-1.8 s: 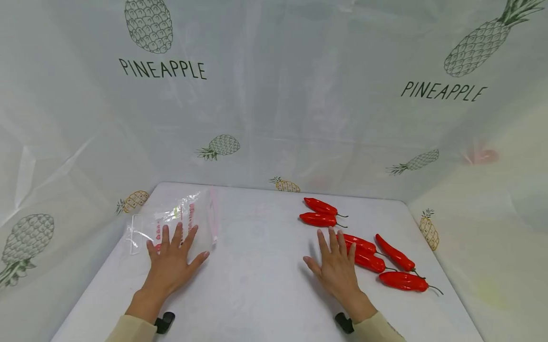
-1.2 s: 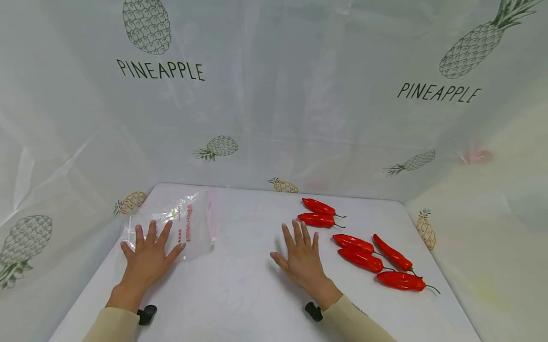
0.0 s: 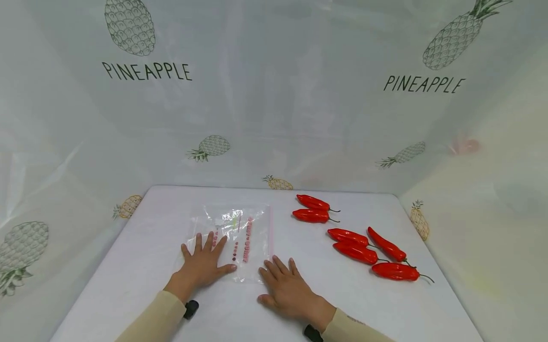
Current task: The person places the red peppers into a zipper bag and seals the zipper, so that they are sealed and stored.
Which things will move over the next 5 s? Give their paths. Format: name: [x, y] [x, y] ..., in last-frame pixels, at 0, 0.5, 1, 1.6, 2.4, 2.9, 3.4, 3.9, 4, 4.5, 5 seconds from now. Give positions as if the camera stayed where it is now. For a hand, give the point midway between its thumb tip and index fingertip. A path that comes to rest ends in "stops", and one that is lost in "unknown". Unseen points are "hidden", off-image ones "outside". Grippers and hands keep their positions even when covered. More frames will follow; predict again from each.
clear zipper bag: [228, 241] [227, 246] [226, 246] [221, 244] [216, 247] [210, 251] [209, 253] [210, 252] [211, 253] [217, 253] [219, 251]
red pepper: [357, 252] [357, 252] [357, 252] [357, 252] [357, 252] [357, 252] [349, 249] [337, 248] [335, 247] [321, 233] [312, 230]
left hand: [229, 255] [227, 260] [270, 242] [258, 239] [242, 240] [234, 245] [230, 245] [233, 245] [235, 246] [239, 243] [242, 241]
right hand: [257, 289] [259, 292] [283, 266] [290, 263] [318, 254] [358, 246] [360, 252] [339, 249] [335, 248] [323, 231] [316, 224]

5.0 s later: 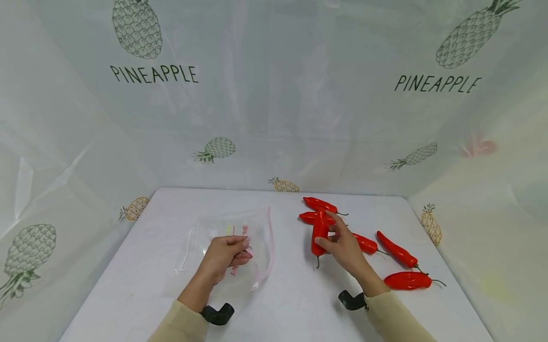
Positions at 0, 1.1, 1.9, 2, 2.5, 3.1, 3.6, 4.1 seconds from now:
clear zipper bag: [225, 254] [230, 254] [244, 261] [244, 262] [249, 260] [250, 258] [248, 258] [246, 261]
red pepper: [319, 235] [289, 246] [282, 241] [280, 240] [280, 245] [276, 246] [268, 253] hidden
left hand: [248, 244] [259, 243] [273, 251] [274, 250] [263, 245] [268, 245] [264, 243] [263, 245]
right hand: [324, 228] [288, 238] [283, 233] [280, 233] [278, 241] [276, 243] [276, 242] [282, 240]

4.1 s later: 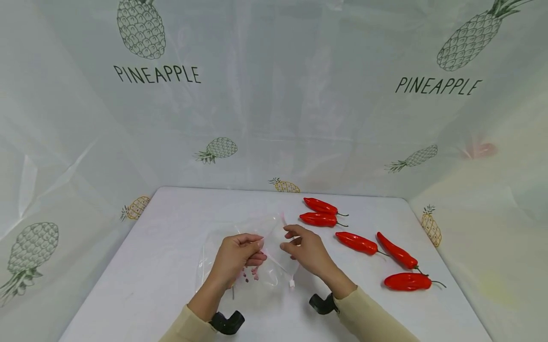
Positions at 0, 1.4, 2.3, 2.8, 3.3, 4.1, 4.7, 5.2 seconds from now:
red pepper: [357, 243] [355, 242] [347, 246] [335, 242] [320, 239] [293, 250] [283, 245] [279, 248]
left hand: [264, 245] [264, 247] [263, 248] [262, 245] [263, 244] [268, 244] [278, 248] [264, 239]
right hand: [283, 240] [363, 236] [350, 242] [338, 237] [323, 233] [291, 245] [283, 239] [279, 244]

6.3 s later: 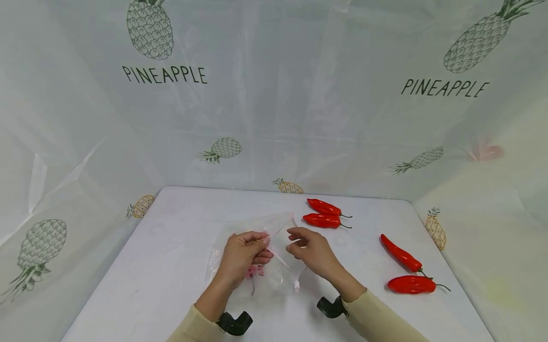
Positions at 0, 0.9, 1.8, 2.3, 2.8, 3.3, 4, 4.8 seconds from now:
clear zipper bag: [256, 257] [251, 258] [247, 259] stops
red pepper: [322, 220] [322, 220] [318, 221] [318, 224] [316, 223] [316, 219] [316, 227] [300, 245]
right hand: [288, 243] [334, 214] [330, 214] [327, 223] [319, 221] [320, 216] [320, 221] [300, 240]

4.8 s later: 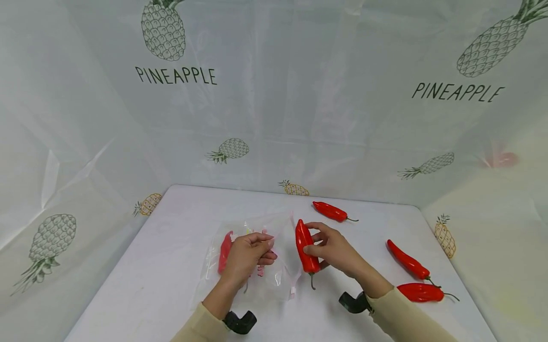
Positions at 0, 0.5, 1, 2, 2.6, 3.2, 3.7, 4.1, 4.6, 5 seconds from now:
red pepper: [306, 248] [297, 250] [293, 248] [262, 269] stops
right hand: [306, 243] [297, 244] [292, 243] [292, 242] [303, 235] [324, 218] [335, 207] [336, 204] [334, 207] [334, 211]

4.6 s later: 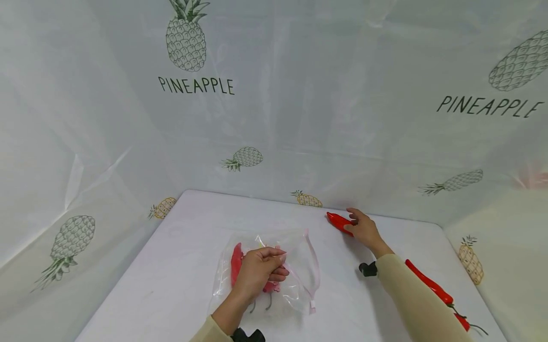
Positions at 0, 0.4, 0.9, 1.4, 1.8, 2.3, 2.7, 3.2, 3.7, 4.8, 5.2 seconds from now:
red pepper: [342, 224] [342, 230] [345, 237] [342, 239] [339, 245] [331, 256] [320, 268] [308, 261] [303, 258] [284, 279] [286, 281]
right hand: [350, 220] [349, 224] [348, 233] [344, 234] [341, 239] [332, 248] [318, 258] [309, 253] [304, 250] [301, 252] [308, 252]

